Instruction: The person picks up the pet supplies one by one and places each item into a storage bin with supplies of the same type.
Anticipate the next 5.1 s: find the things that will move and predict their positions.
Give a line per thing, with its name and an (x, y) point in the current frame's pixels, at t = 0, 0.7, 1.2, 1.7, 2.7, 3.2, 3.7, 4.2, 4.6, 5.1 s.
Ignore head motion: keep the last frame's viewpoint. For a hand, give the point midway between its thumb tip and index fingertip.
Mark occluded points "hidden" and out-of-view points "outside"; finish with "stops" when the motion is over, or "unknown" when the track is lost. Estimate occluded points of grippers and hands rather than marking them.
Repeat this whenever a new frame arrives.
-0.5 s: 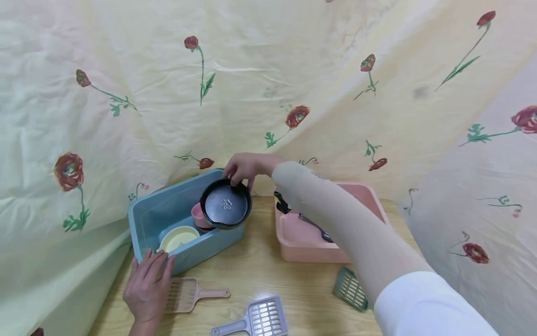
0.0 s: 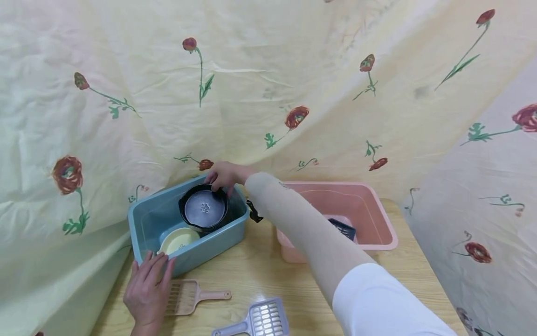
black cat-shaped pet bowl: (204, 208) (207, 215) (203, 221) (198, 230) (181, 236) stops
left hand: (178, 258) (178, 257) (178, 257) (179, 258) (178, 258) (188, 254) (222, 258) (234, 275) (238, 293) (235, 301)
right hand: (218, 187) (219, 195) (213, 201) (204, 210) (272, 196) (338, 210) (376, 232) (382, 242) stops

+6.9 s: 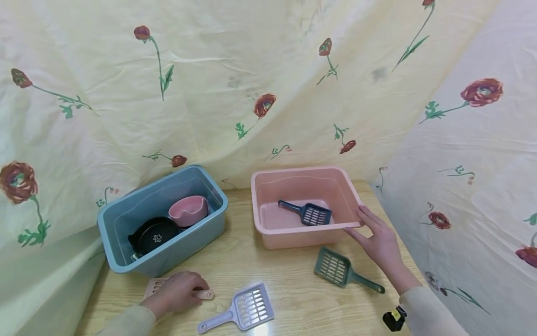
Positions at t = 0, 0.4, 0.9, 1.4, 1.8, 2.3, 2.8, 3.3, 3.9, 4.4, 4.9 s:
pale pink litter scoop: (172, 291) (171, 291) (171, 290) (173, 292) (175, 292) (175, 293) (187, 287) (209, 264) (242, 229) (265, 207) (284, 190)
left hand: (213, 297) (213, 297) (213, 297) (216, 294) (217, 294) (218, 293) (231, 282) (249, 255) (271, 213) (283, 177) (298, 165)

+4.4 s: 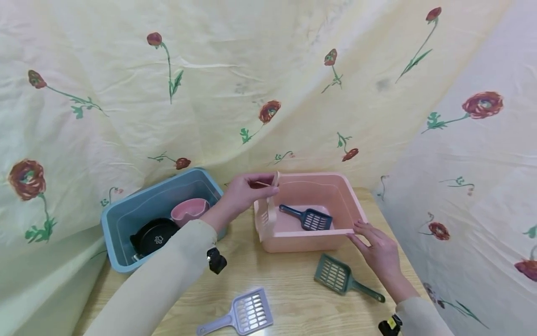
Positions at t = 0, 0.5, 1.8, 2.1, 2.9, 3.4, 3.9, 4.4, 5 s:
pale pink litter scoop: (268, 211) (287, 195) (289, 220) stops
left hand: (287, 182) (301, 170) (259, 234) (245, 266) (235, 317) (235, 313) (234, 311) (237, 312) (240, 307)

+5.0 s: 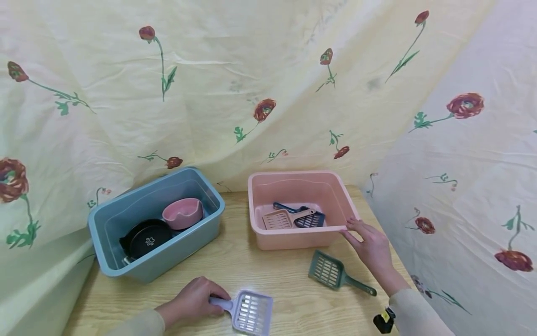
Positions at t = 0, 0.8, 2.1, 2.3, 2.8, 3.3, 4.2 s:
lavender litter scoop: (243, 311) (266, 242) (287, 168) (286, 175) (287, 201) (286, 210) (286, 210)
left hand: (236, 307) (256, 249) (289, 185) (290, 191) (289, 199) (287, 192) (270, 215)

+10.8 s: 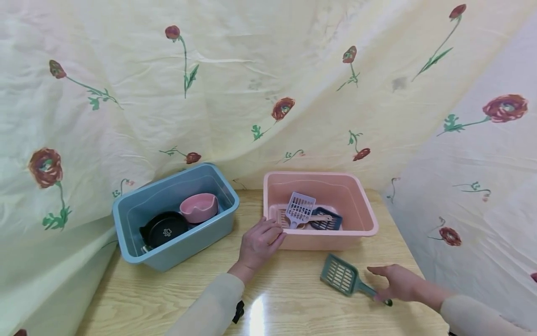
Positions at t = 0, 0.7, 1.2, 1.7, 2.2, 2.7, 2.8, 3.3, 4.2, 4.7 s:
dark green litter scoop: (348, 279) (348, 279) (343, 283) (340, 299) (332, 297) (325, 275) (325, 265) (328, 193) (319, 170) (301, 211)
right hand: (380, 284) (375, 293) (371, 293) (368, 295) (356, 289) (348, 274) (347, 267) (340, 214) (331, 189) (330, 200)

